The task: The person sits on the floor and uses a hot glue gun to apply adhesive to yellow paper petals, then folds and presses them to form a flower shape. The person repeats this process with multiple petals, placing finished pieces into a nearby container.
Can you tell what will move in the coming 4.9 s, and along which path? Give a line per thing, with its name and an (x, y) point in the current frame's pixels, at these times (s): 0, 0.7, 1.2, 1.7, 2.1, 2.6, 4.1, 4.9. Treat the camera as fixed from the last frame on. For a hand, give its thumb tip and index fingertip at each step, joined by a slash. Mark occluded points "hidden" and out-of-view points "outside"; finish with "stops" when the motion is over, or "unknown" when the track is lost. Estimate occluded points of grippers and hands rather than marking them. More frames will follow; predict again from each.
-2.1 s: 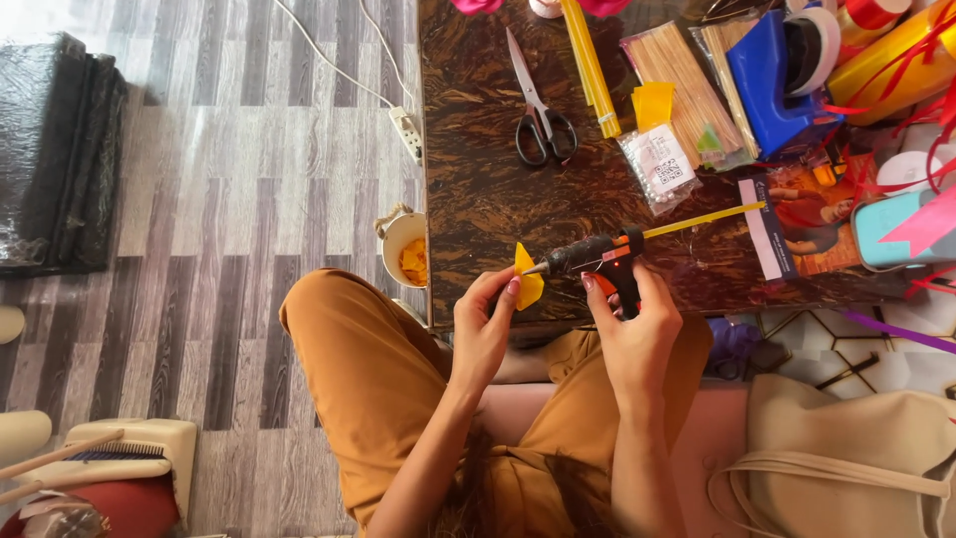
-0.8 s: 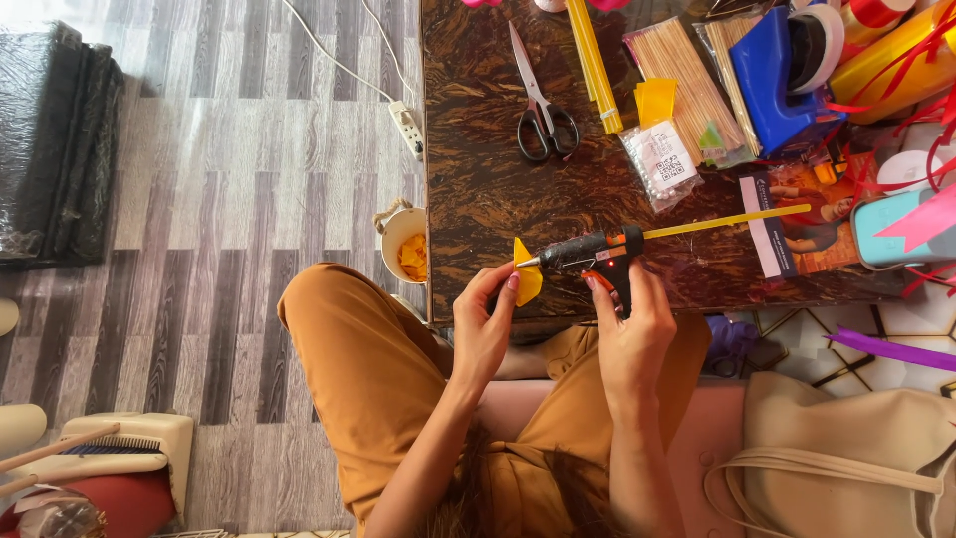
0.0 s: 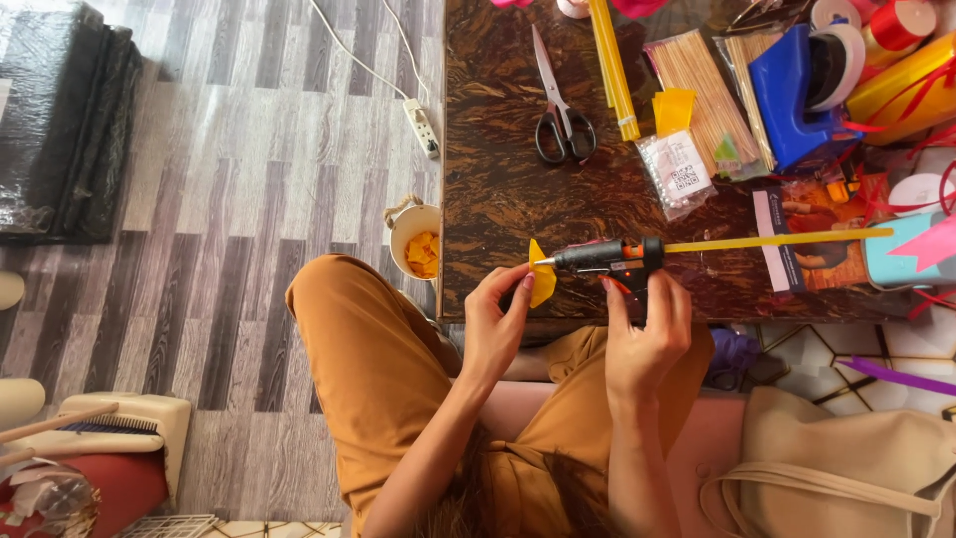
black hot glue gun: (615, 257) (610, 228) stops
folded yellow petal: (541, 275) (535, 276) (553, 292) (562, 300) (563, 300) (565, 314) (564, 323) (389, 208)
left hand: (530, 275)/(536, 261) (522, 279)/(529, 263) (546, 296)/(555, 283) (552, 291)/(563, 284) (552, 290)/(565, 285) (557, 297)/(571, 295) (556, 310)/(569, 297) (387, 203)/(390, 206)
right hand: (606, 277)/(646, 268) (597, 261)/(643, 252) (554, 284)/(558, 272) (563, 288)/(567, 278) (566, 290)/(566, 277) (570, 296)/(569, 286) (566, 294)/(567, 287) (665, 287)/(666, 278)

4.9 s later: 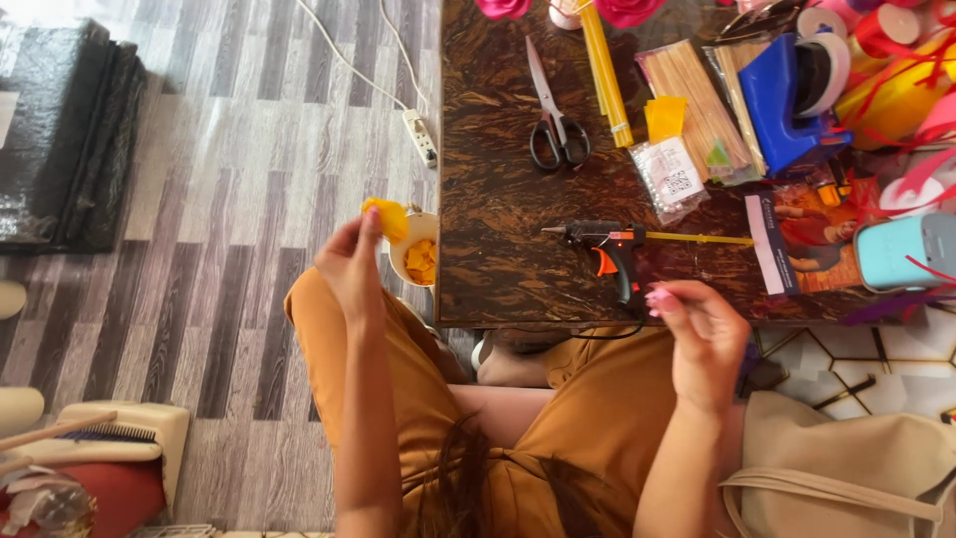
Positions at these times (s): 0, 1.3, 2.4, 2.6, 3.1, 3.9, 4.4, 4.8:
yellow ribbon strip: hidden hidden (672, 119) (679, 117) (695, 149) (605, 285) (585, 277) (561, 269)
left hand: (387, 214)/(389, 217) (409, 263)/(410, 236) (373, 271)/(373, 288) (382, 269)/(383, 287) (396, 280)/(413, 309) (592, 296)/(593, 312) (565, 278)/(575, 308) (568, 276)/(575, 280)
right hand: (661, 296)/(662, 286) (690, 343)/(690, 337) (683, 100)/(694, 95) (699, 92)/(699, 88) (735, 139)/(741, 138) (631, 264)/(636, 269) (601, 256)/(609, 262) (585, 262)/(591, 265)

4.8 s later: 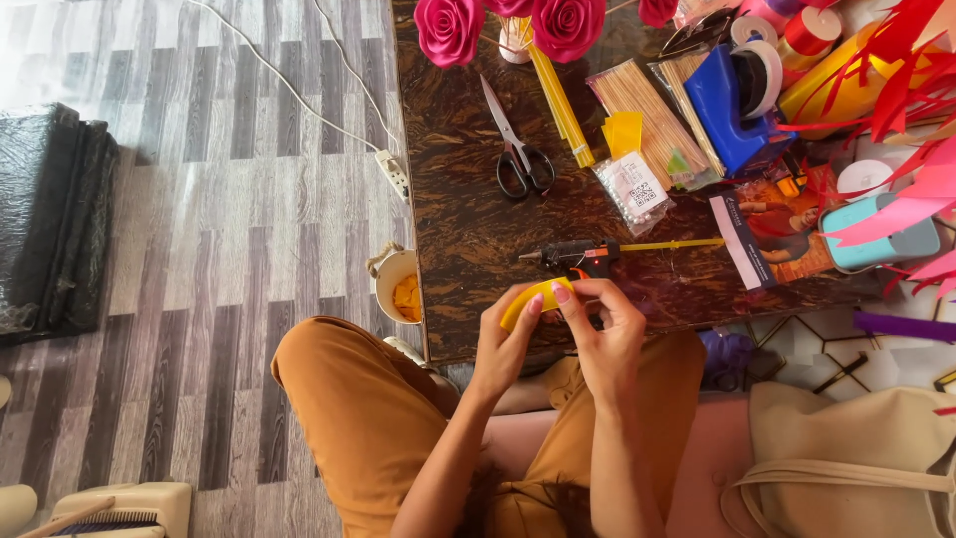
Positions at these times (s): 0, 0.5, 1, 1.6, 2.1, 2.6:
black hot glue gun: (584, 253) (586, 253) (632, 261) (621, 257) (617, 255) (614, 254)
yellow ribbon strip: (533, 296) (514, 289) (507, 274) stops
left hand: (541, 302)/(549, 304) (539, 295)/(533, 305) (519, 277)/(518, 288) stops
right hand: (554, 287)/(561, 289) (563, 282)/(619, 276) (613, 287)/(645, 281) (607, 280)/(635, 276) (604, 278)/(634, 272) (600, 277)/(632, 266)

